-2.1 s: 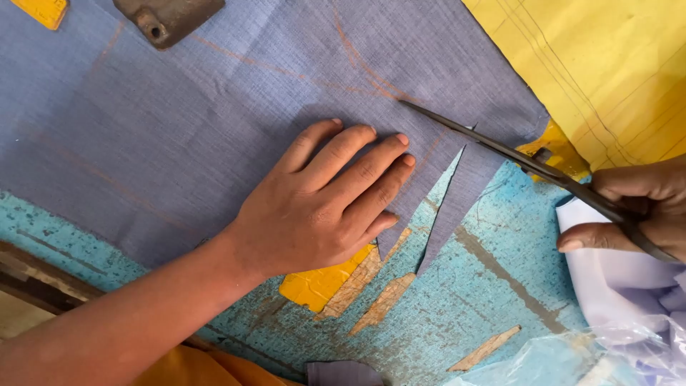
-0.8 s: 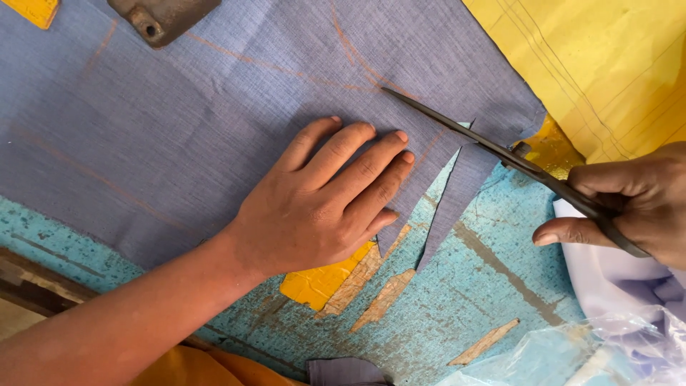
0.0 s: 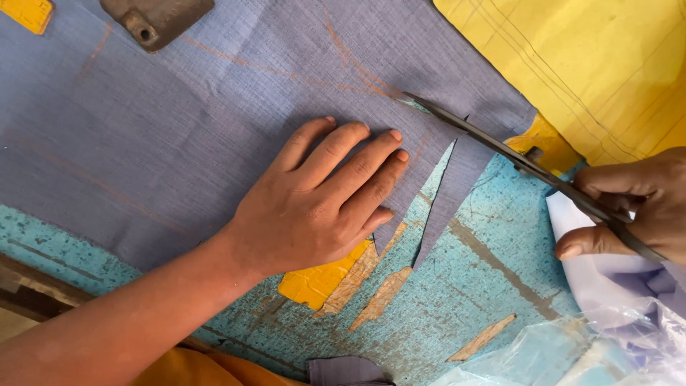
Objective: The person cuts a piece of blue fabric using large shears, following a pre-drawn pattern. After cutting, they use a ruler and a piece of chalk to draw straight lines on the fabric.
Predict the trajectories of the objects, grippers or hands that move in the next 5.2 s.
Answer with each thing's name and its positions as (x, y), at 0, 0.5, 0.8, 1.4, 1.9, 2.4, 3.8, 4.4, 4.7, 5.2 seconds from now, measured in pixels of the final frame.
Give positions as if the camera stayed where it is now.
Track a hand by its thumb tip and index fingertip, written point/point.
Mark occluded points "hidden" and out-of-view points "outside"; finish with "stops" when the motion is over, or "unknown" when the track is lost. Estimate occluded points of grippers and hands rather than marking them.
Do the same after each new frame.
large black shears: (533, 168) (583, 177) (553, 173) (527, 161) (517, 153) (504, 147) (448, 163) (408, 171) (388, 174) (355, 174)
left hand: (402, 202)/(400, 156) (401, 205)/(397, 157) (403, 205)/(399, 157) (402, 203)/(395, 158) (402, 206)/(394, 158) (399, 205)/(392, 157) (264, 74)/(275, 15) (262, 83)/(276, 2) (262, 69)/outside (253, 67)/outside
right hand: (556, 254)/(608, 226) (610, 261)/(657, 233) (587, 260)/(632, 225) (545, 239)/(616, 217) (536, 237)/(605, 207) (523, 230)/(600, 204) (455, 244)/(517, 237) (386, 256)/(444, 268) (353, 256)/(431, 276) (306, 247)/(371, 286)

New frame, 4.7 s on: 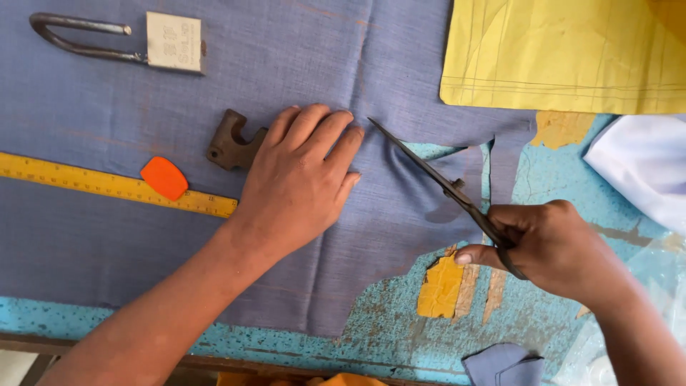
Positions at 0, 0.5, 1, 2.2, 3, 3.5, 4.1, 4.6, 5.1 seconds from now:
large black shears: (454, 193) (432, 204) (405, 199) (361, 175) (343, 150) (337, 145) (342, 141) (341, 138) (363, 162)
left hand: (357, 173)/(355, 135) (351, 175)/(349, 131) (347, 166)/(345, 124) (335, 122)/(335, 46) (339, 92)/(345, 18) (342, 93)/(345, 19) (331, 92)/(344, 20) (336, 95)/(348, 24) (342, 95)/(348, 21)
right hand: (459, 260)/(525, 249) (424, 269)/(485, 275) (386, 258)/(441, 280) (332, 222)/(366, 269) (310, 191)/(339, 239) (301, 183)/(330, 233) (306, 178)/(328, 223) (305, 172)/(325, 218) (344, 210)/(369, 243)

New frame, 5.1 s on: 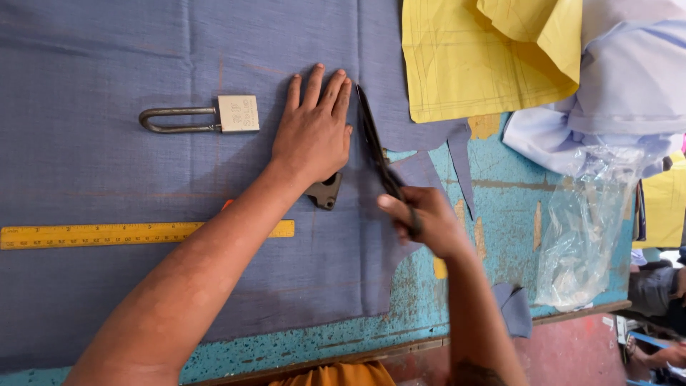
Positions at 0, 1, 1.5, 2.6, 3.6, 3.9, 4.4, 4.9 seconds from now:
large black shears: (383, 166) (504, 207) (496, 207) (481, 97) (470, 108) stops
large blue fabric sheet: (209, 166) (267, 158) (335, 229) stops
left hand: (350, 127)/(347, 80) (415, 113)/(416, 84) (435, 194)/(427, 166) (431, 191)/(423, 161) stops
right hand: (379, 201)/(400, 221) (503, 250)/(531, 237) (484, 202)/(492, 179) (442, 129)/(434, 133) (440, 131)/(428, 140) (436, 134)/(425, 142) (440, 134)/(429, 139) (439, 130)/(434, 137)

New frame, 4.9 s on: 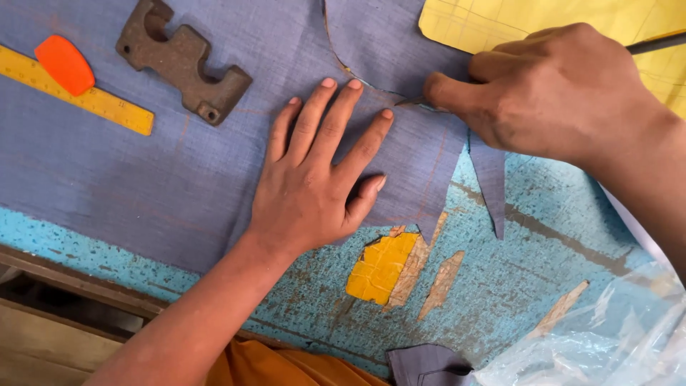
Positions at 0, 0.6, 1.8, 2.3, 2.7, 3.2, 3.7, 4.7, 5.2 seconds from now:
large black shears: (541, 68) (543, 70) (539, 68) (537, 67) (538, 67) (543, 68) (625, 123) (253, 155) (270, 126)
tiny blue fabric sliver: hidden hidden (419, 106) (419, 107) (419, 106) (421, 106) (516, 69) hidden hidden
left hand: (381, 170)/(389, 116) (382, 171)/(388, 115) (383, 171)/(389, 116) (383, 172)/(389, 115) (383, 172)/(389, 115) (385, 170)/(390, 115) (382, 171)/(390, 114) (175, 177)/(229, 181) (157, 15)/outside
right hand: (470, 80)/(454, 90) (458, 79)/(467, 97) (425, 95)/(469, 92) (428, 95)/(471, 92) (425, 92)/(473, 91) (432, 94)/(478, 91) (547, 104)/(569, 81) (245, 307)/(269, 264) (263, 199)/(270, 204)

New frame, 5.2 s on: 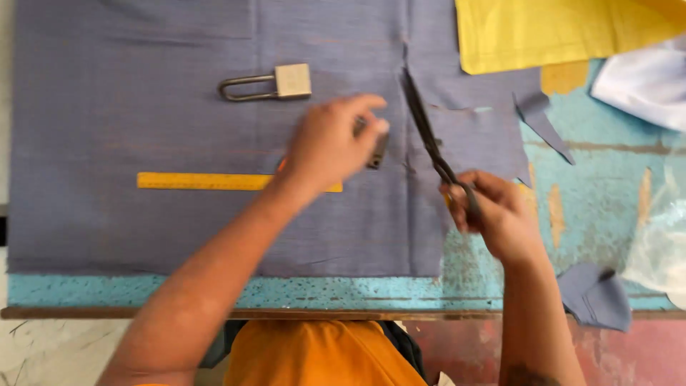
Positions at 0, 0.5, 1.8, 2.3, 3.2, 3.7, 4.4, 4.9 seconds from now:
large black shears: (434, 152) (427, 113) (346, 77) (347, 75) (351, 74) (364, 83) (479, 67) (480, 33)
left hand: (379, 122)/(384, 103) (373, 60)/(384, 41) (356, 57)/(370, 49) (354, 56)/(367, 48) (357, 62)/(368, 49) (358, 61)/(373, 47) (376, 71)/(374, 44) (374, 76)/(371, 46)
right hand: (450, 188)/(446, 196) (432, 158)/(436, 167) (324, 103)/(324, 118) (326, 99)/(326, 114) (333, 94)/(332, 112) (350, 103)/(350, 115) (528, 104)/(508, 98) (558, 28)/(526, 29)

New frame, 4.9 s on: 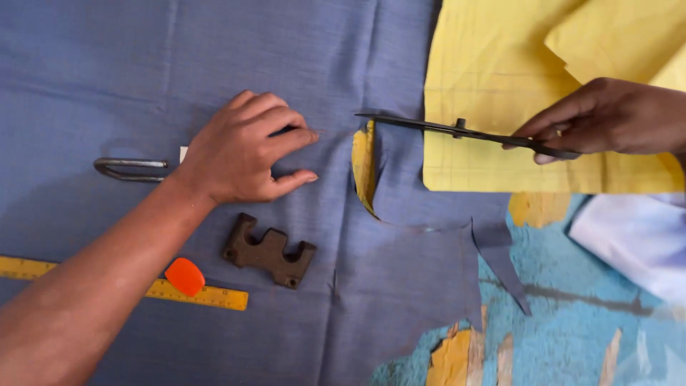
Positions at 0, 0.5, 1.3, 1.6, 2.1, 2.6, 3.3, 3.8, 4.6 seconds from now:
large black shears: (461, 131) (468, 126) (454, 120) (458, 119) (439, 114) (432, 118) (410, 115) (406, 114) (386, 113)
left hand: (313, 173)/(313, 139) (315, 175)/(307, 143) (315, 178)/(306, 145) (316, 180)/(305, 145) (248, 129)/(239, 113) (247, 184)/(205, 140) stops
right hand: (549, 155)/(515, 141) (551, 140)/(516, 121) (540, 131)/(506, 115) (541, 118)/(509, 111) (518, 129)/(486, 107) (513, 131)/(482, 112) (486, 138)/(455, 116) (482, 139)/(450, 116) (458, 140)/(428, 122)

